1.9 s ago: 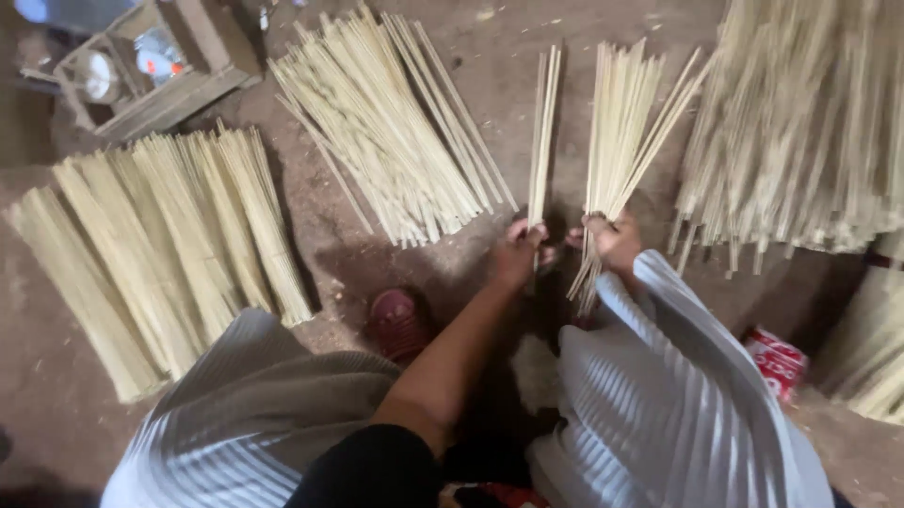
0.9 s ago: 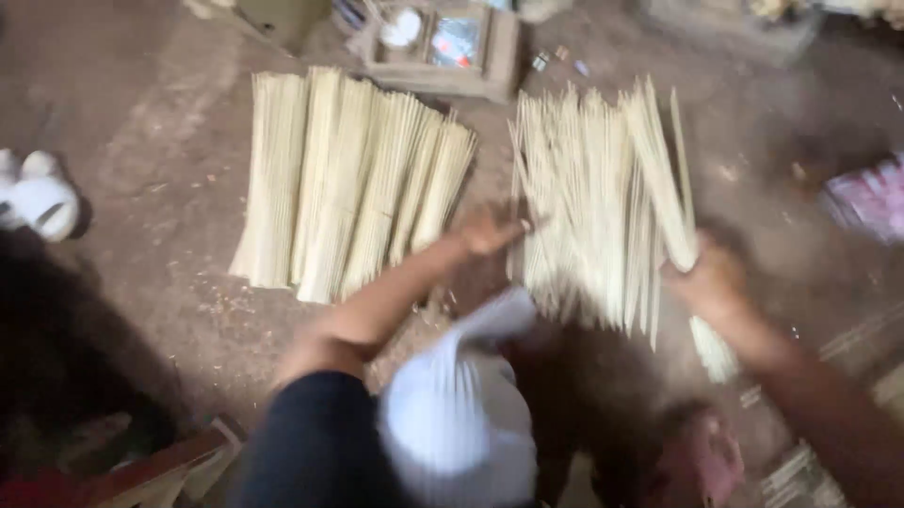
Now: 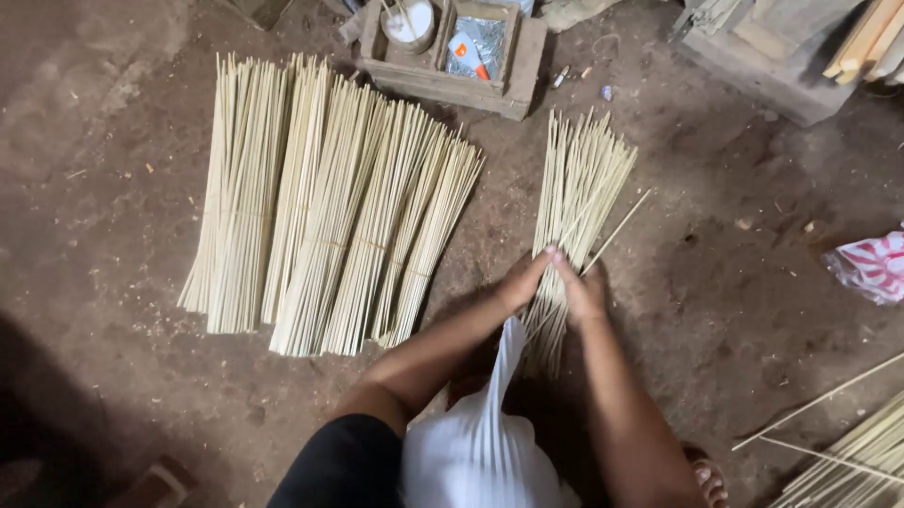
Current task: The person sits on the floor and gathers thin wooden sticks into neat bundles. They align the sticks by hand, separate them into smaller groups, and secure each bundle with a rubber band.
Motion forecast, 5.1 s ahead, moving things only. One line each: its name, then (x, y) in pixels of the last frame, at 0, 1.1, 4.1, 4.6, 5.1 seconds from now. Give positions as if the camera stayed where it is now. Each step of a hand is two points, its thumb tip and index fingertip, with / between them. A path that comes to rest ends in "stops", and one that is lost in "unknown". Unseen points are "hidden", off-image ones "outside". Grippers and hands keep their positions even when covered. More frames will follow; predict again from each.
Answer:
large bundle of thin wooden sticks: (571, 226) (707, 355) hidden (461, 392) (579, 457)
left hand: (566, 237)/(563, 244) (726, 449)/(704, 273) unknown
right hand: (549, 252)/(577, 251) (636, 354)/(733, 316) (781, 205)/(804, 201) (708, 258)/(715, 242) outside/(734, 414)

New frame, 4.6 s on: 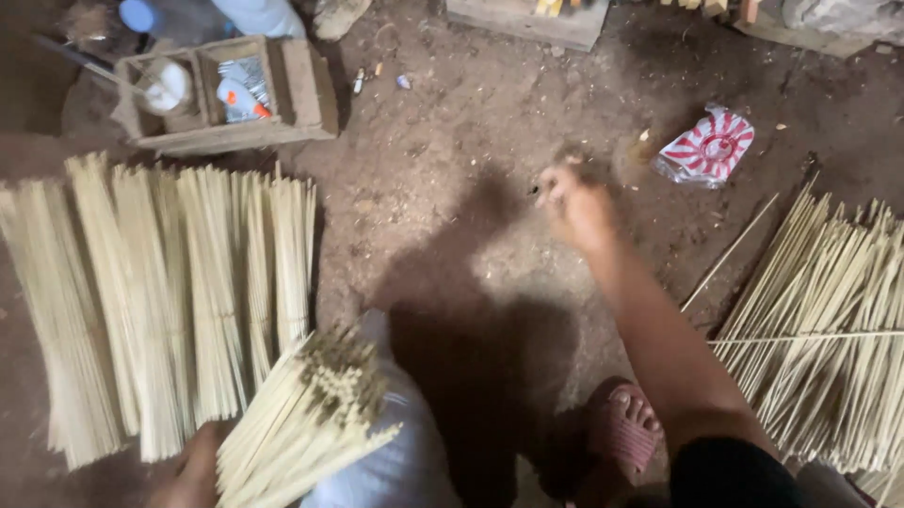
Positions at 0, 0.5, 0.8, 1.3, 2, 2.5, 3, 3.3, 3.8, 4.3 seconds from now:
large bundle of thin wooden sticks: (290, 430) (328, 486) outside outside outside outside outside outside outside outside
left hand: (258, 458)/(216, 438) outside/(307, 475) outside outside outside outside outside outside outside outside
right hand: (543, 200)/(545, 183) (502, 485)/(473, 373) outside outside/(542, 491) outside outside outside outside outside/(573, 482) (595, 483)/(544, 501)

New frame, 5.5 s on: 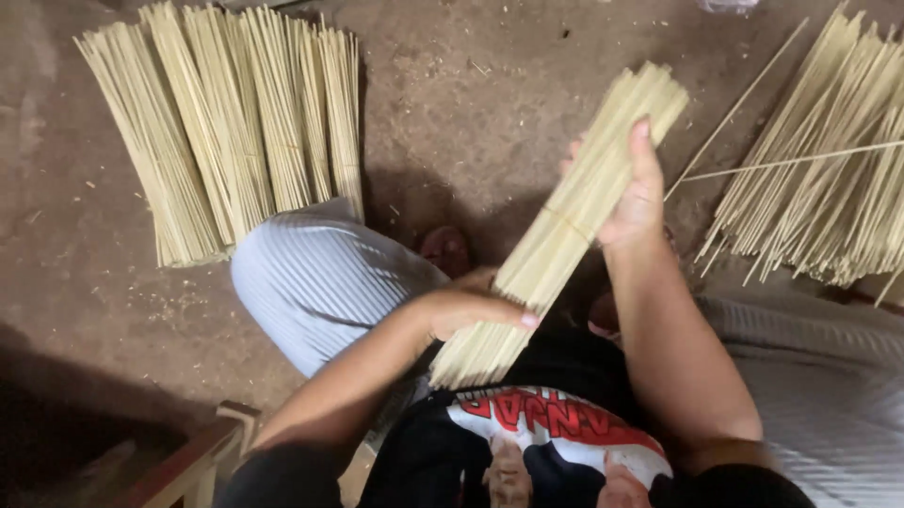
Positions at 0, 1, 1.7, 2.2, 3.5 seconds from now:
large bundle of thin wooden sticks: (558, 233) (563, 290) (596, 154) (590, 103) (436, 104)
thin rubber band: (568, 224) (617, 259) hidden hidden (460, 135)
left hand: (539, 318)/(544, 288) (564, 325)/(532, 296) (604, 185)/(586, 124) (609, 135)/(588, 74) (457, 79)/(435, 73)
right hand: (618, 135)/(578, 142) (679, 261)/(665, 205) (784, 157)/(779, 158) unknown

